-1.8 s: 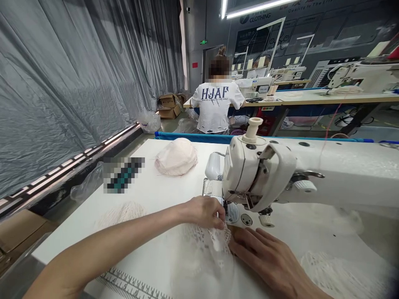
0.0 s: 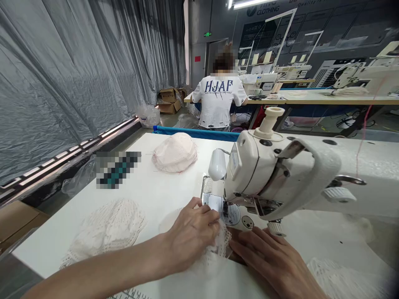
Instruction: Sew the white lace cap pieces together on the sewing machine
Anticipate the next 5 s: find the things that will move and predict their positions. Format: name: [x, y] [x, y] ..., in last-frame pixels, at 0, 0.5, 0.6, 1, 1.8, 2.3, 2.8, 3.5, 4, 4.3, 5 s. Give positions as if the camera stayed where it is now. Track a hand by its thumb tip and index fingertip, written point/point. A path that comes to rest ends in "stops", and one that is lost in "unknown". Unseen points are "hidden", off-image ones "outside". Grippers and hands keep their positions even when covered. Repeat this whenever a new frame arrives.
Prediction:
white lace cap piece: [215, 252] [214, 248] [215, 248] [212, 222] [210, 205] [209, 205] [213, 200] [212, 202] [212, 200] [211, 195] [218, 215]
right hand: [247, 247]/[230, 244] [239, 256]/[227, 245] [238, 256]/[228, 245] [238, 250]/[228, 233] [237, 251]/[228, 230] [236, 247]/[226, 229] [239, 250]/[228, 231] [240, 251]/[228, 232] unknown

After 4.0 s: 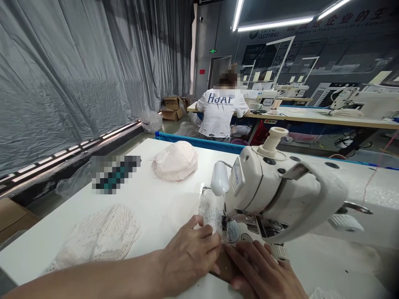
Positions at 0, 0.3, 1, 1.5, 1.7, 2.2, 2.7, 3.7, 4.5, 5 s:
white lace cap piece: [211, 213] [210, 207] [217, 231] [216, 229] [215, 225] [214, 226] [210, 216] [211, 213] [209, 216] outside
left hand: [226, 264]/[215, 251] [227, 252]/[219, 234] [240, 295]/[226, 249] [235, 284]/[220, 256] [232, 275]/[216, 257] [208, 244]/[219, 252] [226, 264]/[228, 249] [231, 259]/[222, 250] [229, 271]/[223, 256] [219, 257]/[220, 248]

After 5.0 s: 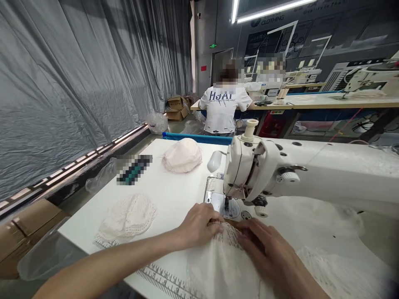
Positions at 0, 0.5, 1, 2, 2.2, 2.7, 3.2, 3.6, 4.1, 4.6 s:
white lace cap piece: [221, 257] [221, 252] [222, 217] [221, 209] [222, 209] [221, 209] [222, 207] [219, 195] [220, 196] [222, 200]
left hand: [223, 228]/[223, 222] [221, 226]/[224, 224] [221, 202]/[219, 204] [214, 213]/[218, 222] [215, 214]/[215, 225] [215, 213]/[218, 220] [218, 217]/[221, 222] [222, 209]/[224, 212] [221, 211]/[224, 216] [218, 213]/[220, 222]
right hand: [241, 233]/[237, 232] [233, 244]/[226, 229] [236, 240]/[232, 213] [242, 230]/[228, 229] [241, 235]/[227, 231] [240, 236]/[226, 232] [240, 231]/[226, 230] [234, 226]/[229, 213] [242, 226]/[237, 219] [243, 229]/[239, 223]

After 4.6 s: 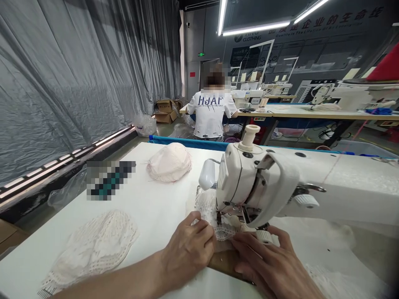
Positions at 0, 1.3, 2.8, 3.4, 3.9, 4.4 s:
white lace cap piece: [213, 216] [196, 243] hidden [173, 274] [190, 241] [181, 232]
left hand: [209, 233]/[212, 243] [200, 288]/[189, 254] unknown
right hand: [240, 255]/[233, 244] outside unknown

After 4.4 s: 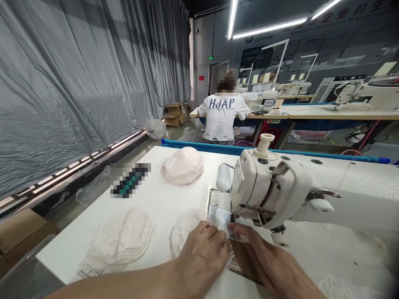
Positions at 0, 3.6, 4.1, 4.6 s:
white lace cap piece: [343, 289] [343, 289] outside outside
right hand: [255, 249]/[234, 227] [245, 291]/[236, 277] outside unknown

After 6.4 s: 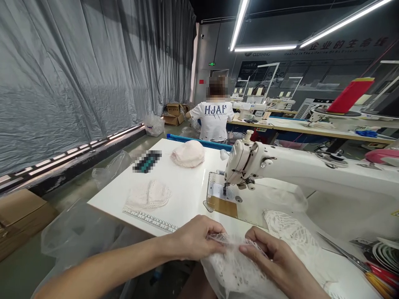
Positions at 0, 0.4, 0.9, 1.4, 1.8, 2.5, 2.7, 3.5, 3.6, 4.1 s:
white lace cap piece: [236, 270] [232, 255] [231, 230] [231, 218] [225, 212] [226, 203] [228, 202] [236, 193] stops
left hand: [226, 249]/[226, 249] [218, 245]/[216, 235] [222, 212]/[219, 213] [225, 203]/[218, 202] [221, 201]/[224, 196] [219, 194]/[219, 195] [221, 192]/[219, 192] [236, 206]/[229, 204] [234, 204]/[229, 203] [229, 200]/[226, 205]
right hand: [237, 240]/[252, 254] [240, 223]/[250, 239] [236, 209]/[248, 221] [235, 200]/[241, 207] [234, 208]/[228, 206] [234, 203]/[232, 193] [236, 199]/[231, 190] [240, 202]/[235, 207] [235, 205]/[236, 210] [234, 205]/[235, 205]

